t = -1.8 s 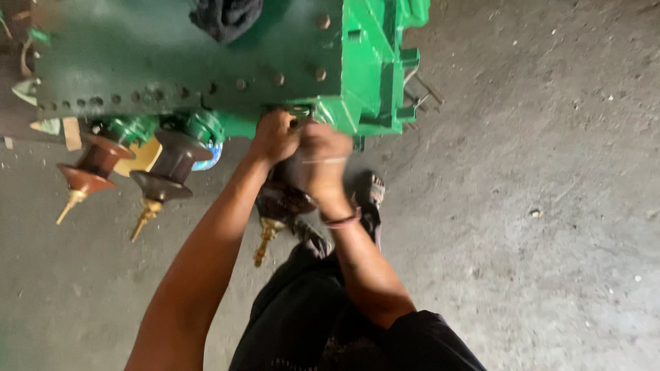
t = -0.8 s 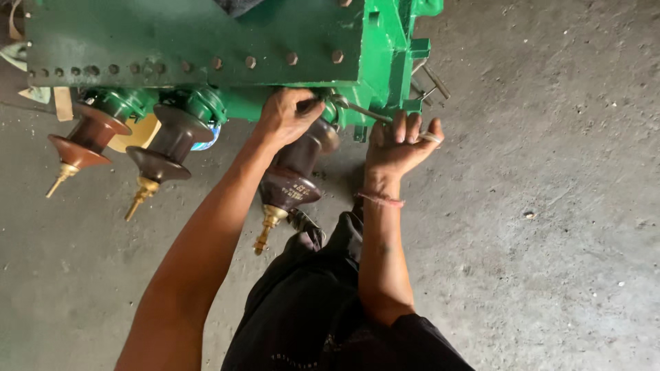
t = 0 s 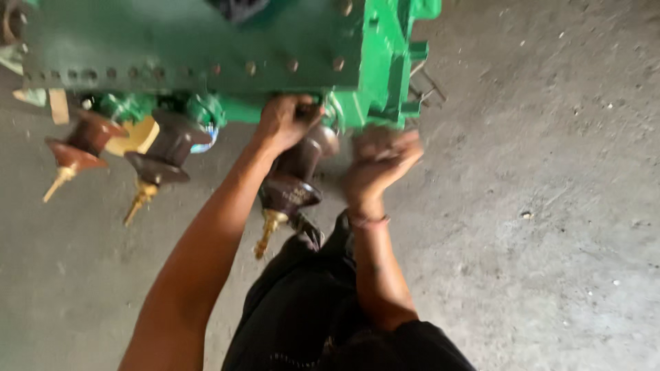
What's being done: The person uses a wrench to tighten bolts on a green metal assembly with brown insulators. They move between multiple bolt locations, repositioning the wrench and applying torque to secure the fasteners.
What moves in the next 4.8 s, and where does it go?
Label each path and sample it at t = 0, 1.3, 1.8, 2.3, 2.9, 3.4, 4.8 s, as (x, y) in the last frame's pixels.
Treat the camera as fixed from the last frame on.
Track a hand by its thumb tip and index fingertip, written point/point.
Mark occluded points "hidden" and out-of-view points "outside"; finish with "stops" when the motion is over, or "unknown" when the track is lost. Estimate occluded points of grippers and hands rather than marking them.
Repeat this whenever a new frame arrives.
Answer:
steel wrench: (379, 150) (359, 125) (385, 134) (365, 128) (363, 125) (381, 122) (375, 115)
left hand: (322, 110)/(313, 108) (326, 108)/(315, 105) (327, 107)/(311, 108) (327, 108)/(318, 103) (327, 111)/(320, 107) (329, 108)/(320, 99) (332, 107)/(326, 100)
right hand: (407, 132)/(382, 154) (392, 119)/(385, 134) (403, 122)/(388, 141) (400, 125)/(394, 142) (399, 129)/(389, 134) (437, 120)/(412, 139) (419, 118)/(404, 129)

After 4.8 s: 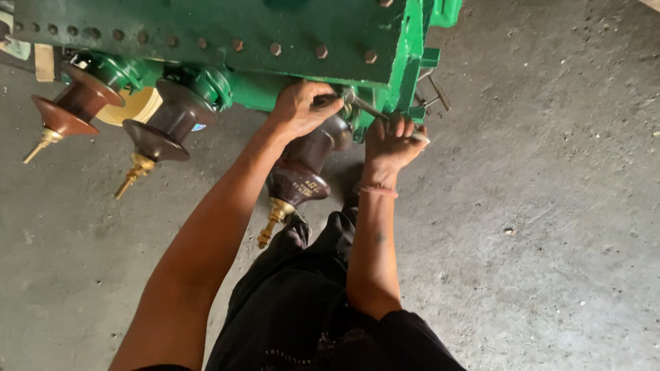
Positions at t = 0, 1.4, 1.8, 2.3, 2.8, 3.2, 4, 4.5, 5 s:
steel wrench: (384, 116) (383, 118) (373, 126) (387, 128) (368, 128) (369, 127) (380, 127) (376, 127) (412, 137)
left hand: (344, 103)/(337, 95) (337, 104)/(326, 103) (337, 104)/(329, 100) (334, 106)/(325, 96) (336, 104)/(329, 100) (339, 104)/(332, 98) (333, 96)/(323, 88) (326, 91)/(323, 86) (349, 111)/(333, 86)
right hand: (427, 124)/(411, 134) (428, 126)/(394, 145) (414, 126)/(405, 141) (448, 140)/(415, 158) (397, 132)/(393, 135) (398, 131)/(388, 127) (428, 134)/(409, 149) (408, 128)/(385, 132) (462, 134)/(425, 154)

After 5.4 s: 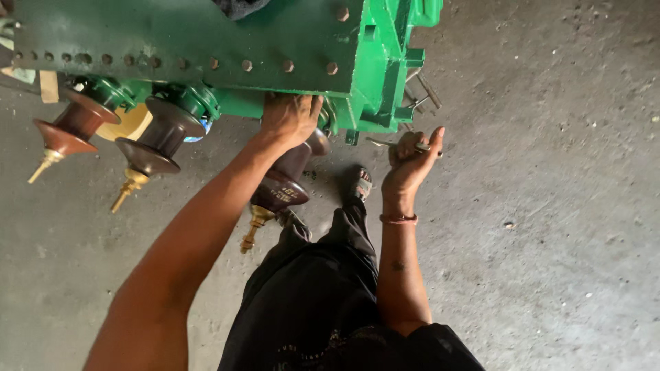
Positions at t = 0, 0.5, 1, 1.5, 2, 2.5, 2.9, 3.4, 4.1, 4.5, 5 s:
steel wrench: (406, 146) (431, 139) (484, 174) (472, 100) (446, 58) (455, 60) (464, 64) (461, 62) (443, 72) (444, 88) (424, 84)
left hand: (326, 97)/(318, 74) (329, 101)/(323, 85) (330, 94)/(330, 89) (309, 102)/(300, 97) (312, 89)/(295, 83) (312, 80)/(284, 76) (311, 91)/(294, 80) (307, 86)/(290, 76) (315, 74)/(290, 67) (313, 75)/(291, 63) (310, 74)/(296, 65)
right hand: (443, 132)/(416, 152) (458, 115)/(439, 136) (520, 142)/(497, 170) (492, 69)/(475, 102) (449, 15)/(448, 43) (454, 20)/(456, 46) (467, 19)/(468, 49) (459, 20)/(460, 54) (436, 35)/(443, 64) (437, 47)/(440, 73) (412, 57)/(417, 81)

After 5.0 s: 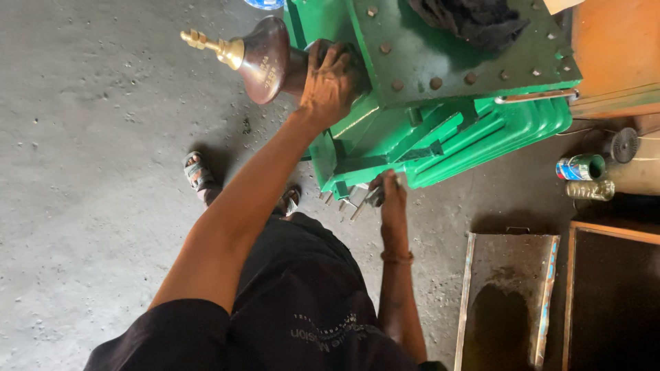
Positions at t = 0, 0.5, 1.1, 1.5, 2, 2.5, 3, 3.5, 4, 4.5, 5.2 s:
steel wrench: (375, 192) (365, 198) (368, 222) (356, 224) (361, 220) (359, 217) (359, 219) stops
left hand: (354, 92)/(358, 77) (358, 95)/(360, 81) (342, 91)/(347, 78) (341, 89)/(337, 76) (348, 92)/(343, 70) (343, 90)/(340, 70) (343, 94)/(338, 75) (342, 89)/(337, 76) (342, 91)/(338, 74) (345, 89)/(343, 76) (345, 89)/(343, 70)
right hand: (392, 173)/(375, 186) (377, 180)/(362, 193) (372, 189)/(365, 199) (359, 197)/(351, 198) (365, 195)/(357, 204) (365, 191)/(356, 202) (364, 194)/(358, 207) stops

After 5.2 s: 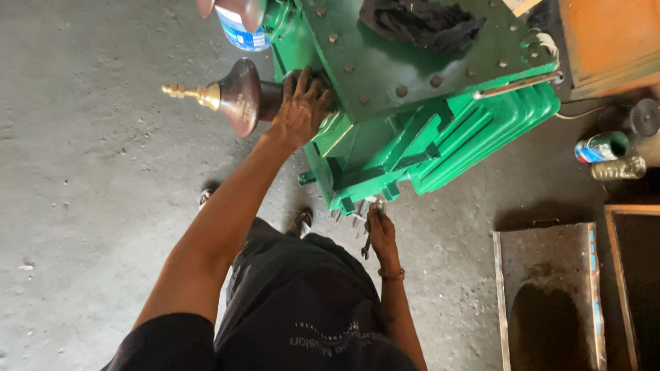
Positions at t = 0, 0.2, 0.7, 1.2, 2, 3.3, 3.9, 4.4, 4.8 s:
left hand: (333, 107)/(329, 90) (330, 111)/(327, 97) (329, 108)/(326, 92) (332, 108)/(327, 92) (329, 108)/(326, 93) (331, 120)/(333, 96) (332, 105)/(333, 102) (334, 111)/(334, 97) (298, 209)/(301, 205)
right hand: (373, 207)/(367, 221) (373, 208)/(367, 224) (372, 208)/(367, 225) (374, 207)/(368, 224) (371, 208)/(366, 222) (372, 207)/(367, 222) (373, 208)/(369, 225) (365, 211)/(364, 229) (351, 221)/(358, 236)

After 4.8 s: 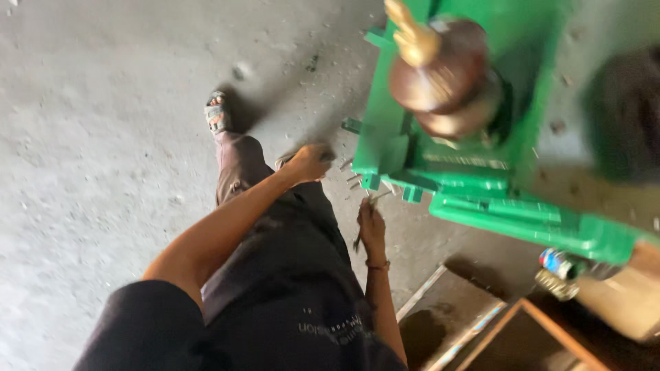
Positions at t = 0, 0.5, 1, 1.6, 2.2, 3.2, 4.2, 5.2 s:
steel wrench: (361, 229) (321, 215) (338, 232) (283, 172) (382, 195) (431, 163) (403, 185) (412, 95)
left hand: (332, 161)/(335, 157) (300, 110)/(302, 107) (314, 85)/(319, 71) (261, 127)/(266, 125) (419, 48)/(419, 46) (411, 144)/(398, 137) (417, 134)/(427, 141) (382, 113)/(381, 114)
right hand: (365, 201)/(359, 215) (312, 208)/(322, 207) (329, 222)/(333, 226) (272, 165)/(274, 173) (403, 211)/(380, 195) (448, 220)/(416, 192) (419, 229)/(392, 201) (403, 40)/(394, 57)

